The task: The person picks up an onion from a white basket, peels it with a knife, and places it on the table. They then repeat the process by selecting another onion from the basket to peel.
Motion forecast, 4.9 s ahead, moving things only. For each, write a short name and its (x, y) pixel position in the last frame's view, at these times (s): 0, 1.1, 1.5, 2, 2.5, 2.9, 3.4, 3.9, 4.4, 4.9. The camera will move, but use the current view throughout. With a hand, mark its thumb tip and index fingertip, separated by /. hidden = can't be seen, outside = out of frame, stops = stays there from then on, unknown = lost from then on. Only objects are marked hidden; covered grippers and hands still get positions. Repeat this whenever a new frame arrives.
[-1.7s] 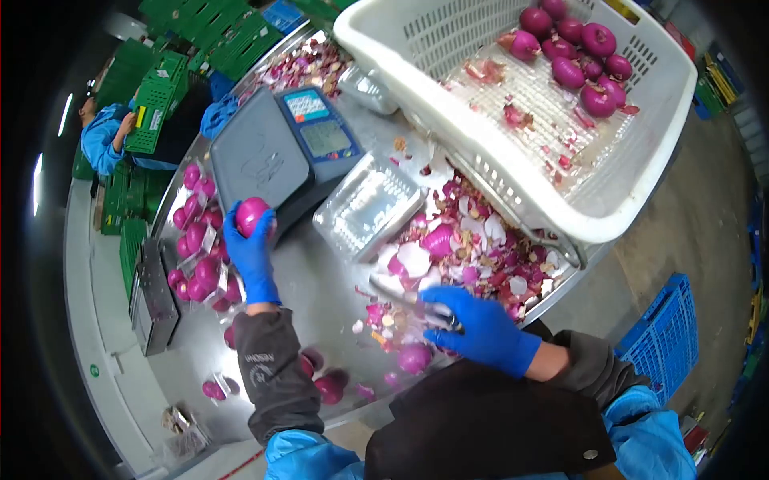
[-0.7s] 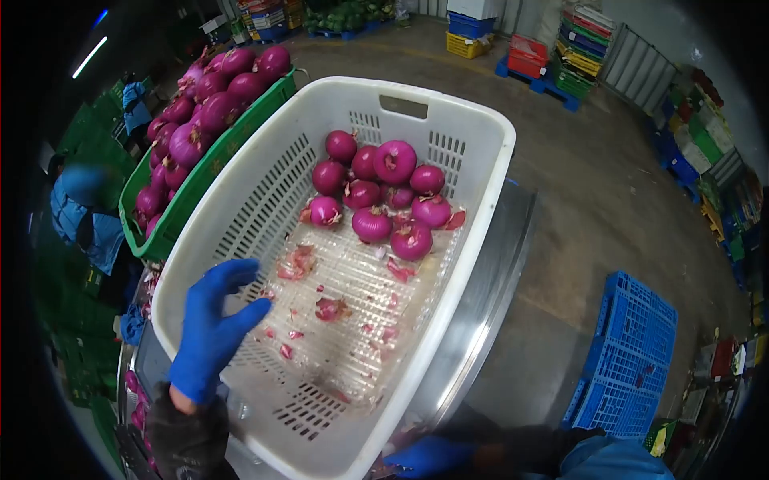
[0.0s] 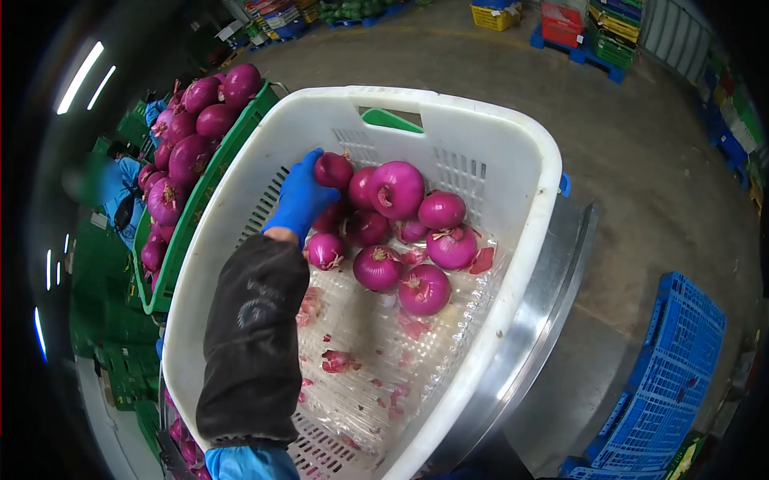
red onion: (333, 170) outside outside outside outside outside outside outside outside outside
left hand: (334, 191)/(316, 149) outside outside outside outside outside outside outside outside outside

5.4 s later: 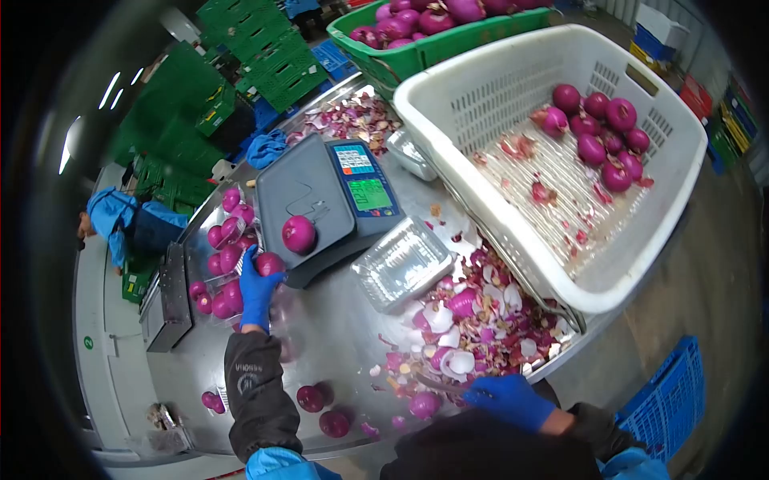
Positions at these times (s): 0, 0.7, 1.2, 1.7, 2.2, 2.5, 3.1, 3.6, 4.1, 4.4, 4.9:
knife: (445, 388) (427, 378) (424, 389) (382, 406) (373, 416) (373, 416) (366, 393) (384, 411) (432, 420) (444, 415) (438, 412)
red onion: (299, 234) (299, 231) (247, 247) (260, 406) (279, 400) (257, 403) (192, 323) stops
red onion: (268, 265) hidden hidden (265, 429) (265, 429) (257, 424) (199, 319) stops
clear plastic tray: hidden hidden hidden (277, 415) (283, 415) (267, 414) (200, 321) stops
left hand: (280, 274)/(253, 245) (312, 251)/(292, 209) (253, 260)/(239, 237) (268, 408)/(248, 399) (270, 417)/(273, 416) (258, 422)/(263, 424) (206, 343)/(209, 343) (333, 307)/(328, 285) (397, 304)/(396, 297) (397, 306)/(400, 298) (402, 299)/(397, 288)
right hand: (467, 402)/(474, 398) (451, 393)/(458, 391) (433, 399)/(442, 397) (398, 417)/(409, 411) (383, 425)/(392, 418) (381, 423)/(394, 417) (369, 406)/(373, 395) (390, 425)/(399, 415) (443, 432)/(450, 418) (458, 429)/(464, 416) (462, 427)/(468, 416)

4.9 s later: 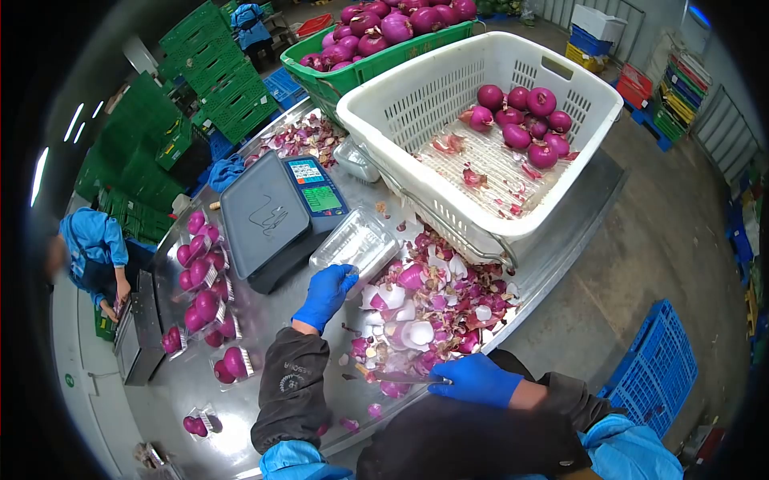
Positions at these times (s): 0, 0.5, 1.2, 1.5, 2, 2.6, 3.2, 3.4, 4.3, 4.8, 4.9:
knife: (406, 378) (403, 377) (418, 369) (447, 349) (478, 328) (515, 300) (444, 316) (408, 346) (432, 397) (450, 357) (441, 356)
red onion: (541, 102) (541, 102) (541, 102) (541, 102) (544, 102) (529, 76) (391, 354) (399, 388) (405, 407) (411, 398) (410, 382)
clear plastic tray: (354, 248) (344, 247) (306, 313) (322, 321) stops
left hand: (357, 279)/(352, 271) (356, 276)/(339, 272) (309, 332)/(297, 326) (408, 162)/(392, 121) (545, 114)/(564, 95) (562, 93)/(544, 49) (376, 359)/(386, 322) (376, 386)/(392, 359) (337, 381)/(413, 371) (372, 391)/(421, 362) (407, 394)/(403, 346)
right hand: (432, 389)/(437, 380) (432, 385)/(432, 376) (440, 378)/(444, 368) (468, 360)/(469, 354) (530, 310)/(530, 310) (534, 312)/(537, 314) (446, 360)/(446, 303) (421, 371)/(419, 346) (460, 397)/(465, 379) (467, 366)/(478, 363) (461, 368)/(465, 353)

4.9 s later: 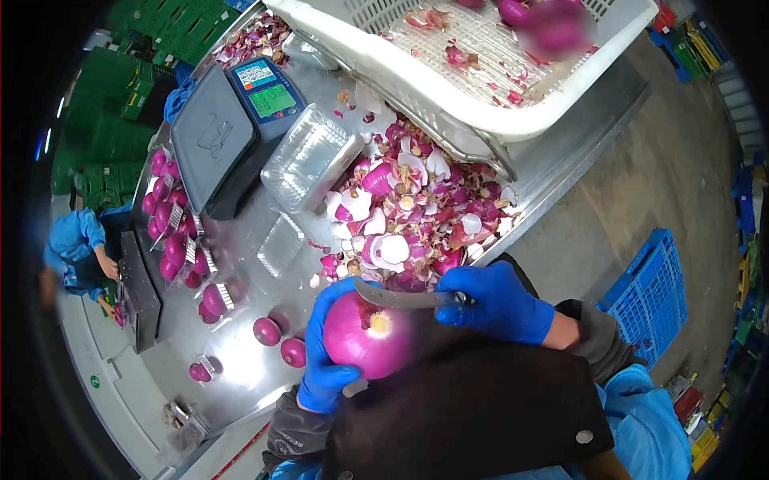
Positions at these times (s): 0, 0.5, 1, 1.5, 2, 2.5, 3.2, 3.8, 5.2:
knife: (408, 298) (374, 273) (391, 318) (424, 276) (413, 242) (384, 321) (399, 263) (396, 258) hidden
red onion: (369, 334) (380, 323) (370, 318) (369, 327) (356, 296) (376, 312) (346, 296) (271, 283) hidden
left hand: (354, 369)/(359, 284) (405, 361)/(354, 286) (388, 360)/(338, 272) (382, 369)/(346, 279) (299, 297)/(361, 274) (317, 295)/(384, 283) (345, 325)/(321, 259) (285, 295)/(241, 268) (551, 39)/(586, 33)
right hand: (433, 317)/(440, 293) (401, 321)/(400, 288) (421, 335)/(445, 305) (438, 293)/(457, 280) (428, 269)/(446, 246) (411, 328)/(425, 290) (419, 283)/(436, 271) (417, 280)/(426, 274) (522, 206)/(526, 211)

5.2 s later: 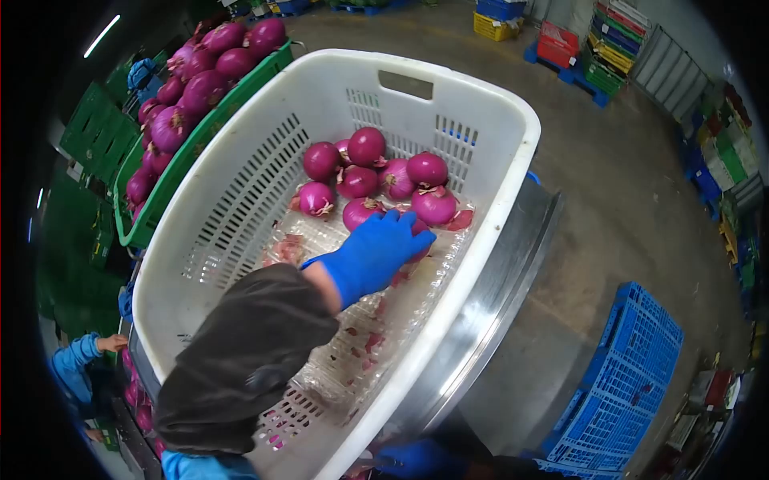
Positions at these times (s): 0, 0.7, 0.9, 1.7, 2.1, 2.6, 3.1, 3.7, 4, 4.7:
red onion: (413, 238) (223, 394) outside outside outside outside outside outside outside (219, 458)
left hand: (387, 271)/(433, 237) (251, 462)/(181, 345) outside/(193, 474) outside outside outside outside outside outside (235, 464)/(207, 442)
right hand: (378, 464)/(388, 462) outside outside outside outside outside outside outside outside outside

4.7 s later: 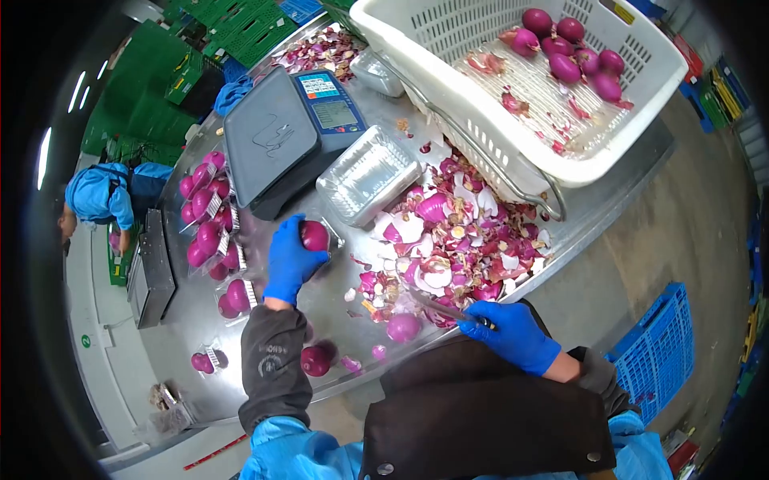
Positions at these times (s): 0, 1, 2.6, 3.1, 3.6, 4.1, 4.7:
knife: (447, 311) (330, 240) (331, 305) (392, 316) (413, 309) (461, 298) (539, 251)
red onion: hidden (276, 286) (154, 273) (154, 273) hidden hidden hidden
red onion: (311, 236) (284, 263) (148, 262) (148, 262) hidden hidden hidden
clear plastic tray: (320, 240) (291, 277) (153, 268) (153, 268) hidden hidden hidden
clear plastic tray: hidden hidden (328, 178) (360, 172) (311, 270) (317, 257) (317, 257)
left hand: (324, 253)/(301, 216) (288, 306)/(287, 307) (277, 238)/(268, 213) (357, 221)/(356, 208) (308, 300)/(304, 295) (575, 43)/(553, 15) (586, 75)/(568, 50)
right hand: (462, 329)/(470, 319) (322, 265)/(338, 248) (325, 321)/(321, 307) (386, 333)/(381, 312) (431, 330)/(426, 310) (489, 316)/(476, 294) (558, 261)/(557, 265)

